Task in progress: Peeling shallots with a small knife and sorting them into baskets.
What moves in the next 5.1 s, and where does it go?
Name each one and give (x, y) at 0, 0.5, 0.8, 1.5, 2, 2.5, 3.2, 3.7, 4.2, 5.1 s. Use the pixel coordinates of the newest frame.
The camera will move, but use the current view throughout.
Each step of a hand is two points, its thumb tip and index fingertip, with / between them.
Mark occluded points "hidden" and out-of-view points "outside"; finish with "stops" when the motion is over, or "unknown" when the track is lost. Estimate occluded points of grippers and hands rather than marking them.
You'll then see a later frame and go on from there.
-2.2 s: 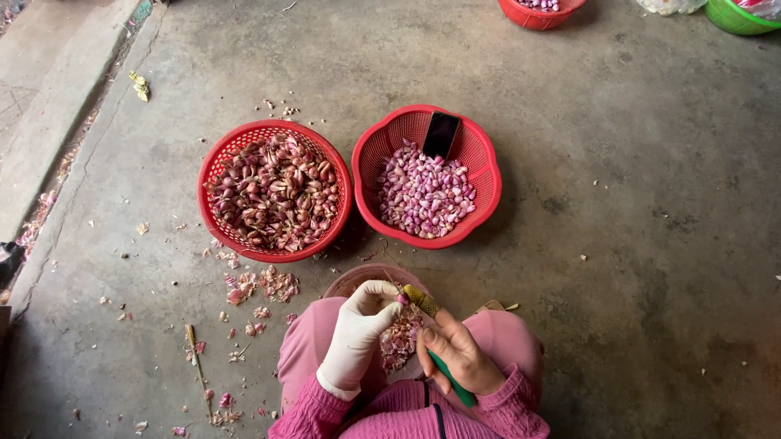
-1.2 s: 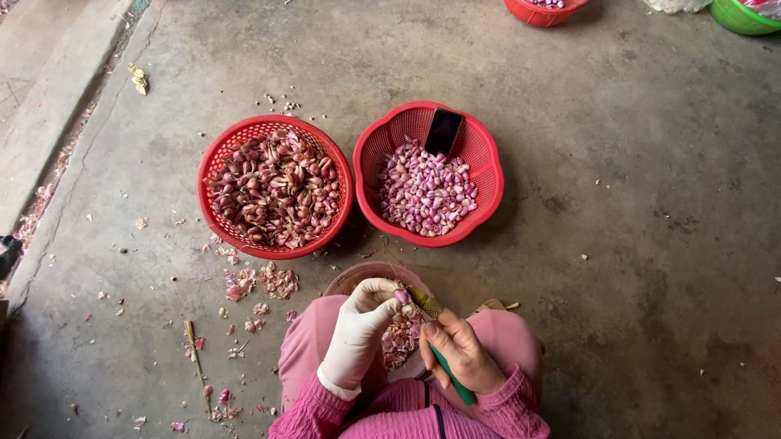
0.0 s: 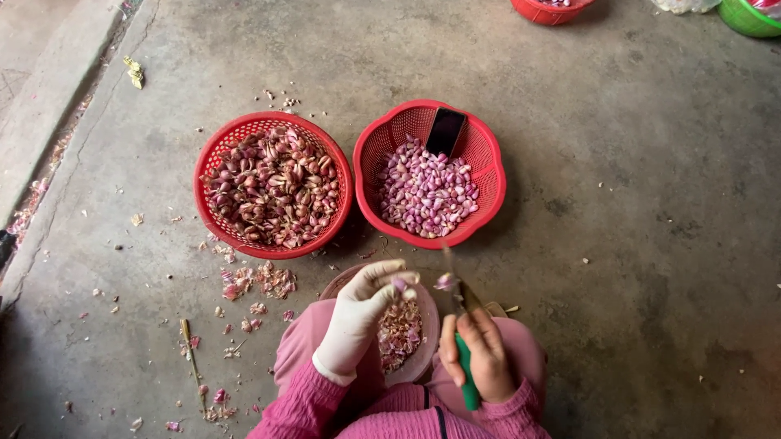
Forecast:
small green-handled knife: (463, 333) (438, 336) (425, 330) (413, 347) (414, 340) (414, 338) (415, 334) (436, 336) (417, 339) (424, 347)
pinkish-purple shallot: hidden hidden hidden (357, 296) (373, 306) (373, 311) (392, 293) (386, 303) stops
left hand: (395, 290)/(400, 266) (293, 203)/(294, 194) (255, 214)/(254, 216) (360, 308)/(358, 287) (378, 313)/(381, 298) (384, 323)/(379, 304) (386, 316)/(383, 293) (384, 321)/(382, 295) (391, 321)/(390, 297) (380, 313)/(385, 301)
right hand: (460, 322)/(448, 286) (447, 335)/(443, 351) (429, 330)/(417, 314) (408, 336)/(395, 323) (411, 347)/(397, 337) (410, 348)/(397, 313) (413, 339)/(419, 347) (428, 320)/(425, 292) (415, 344)/(399, 333) (422, 337)/(416, 344)

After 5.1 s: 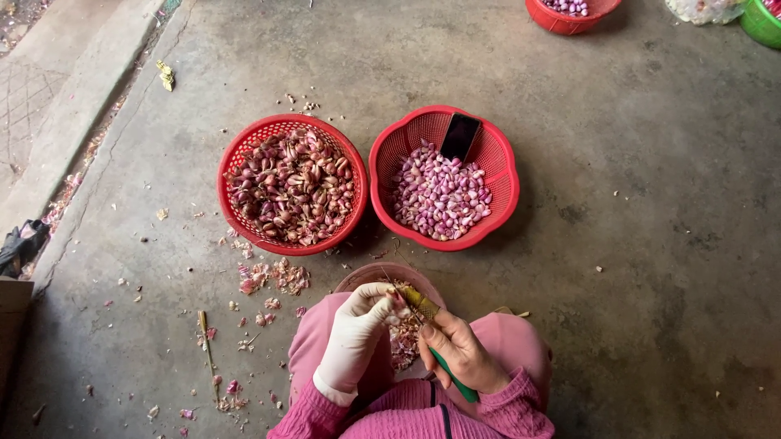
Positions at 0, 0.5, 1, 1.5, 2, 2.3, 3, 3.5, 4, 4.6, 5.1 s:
left hand: (386, 304)/(391, 294) (386, 301)/(397, 288) (395, 311)/(399, 285) (382, 307)/(385, 288) (392, 311)/(399, 287) (392, 308)/(396, 289) (395, 309)/(396, 303) (399, 319)/(396, 310) (393, 307)/(398, 299) (399, 310)/(405, 298) (398, 311)/(398, 300)
right hand: (427, 330)/(421, 337) (424, 333)/(403, 311) (423, 337)/(406, 322) (437, 316)/(429, 321) (423, 338)/(407, 324) (435, 320)/(418, 307) (429, 333)/(426, 339) (421, 336)/(409, 305) (428, 332)/(410, 325) (429, 333)/(410, 306) (430, 333)/(409, 310)

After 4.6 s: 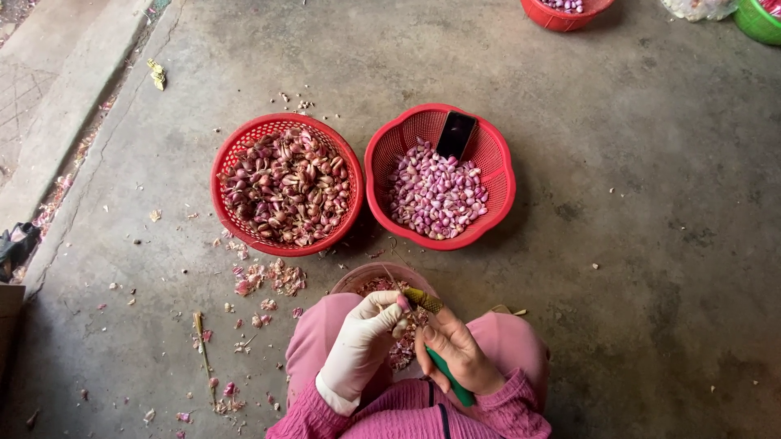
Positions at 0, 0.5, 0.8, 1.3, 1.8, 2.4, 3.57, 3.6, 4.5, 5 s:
right hand: (427, 331)/(408, 305) (427, 332)/(406, 309) (428, 331)/(407, 316) (429, 333)/(412, 310) (427, 332)/(408, 314) (427, 337)/(416, 315) (430, 337)/(404, 314) (428, 337)/(403, 313) (435, 321)/(422, 328) (423, 334)/(405, 319)

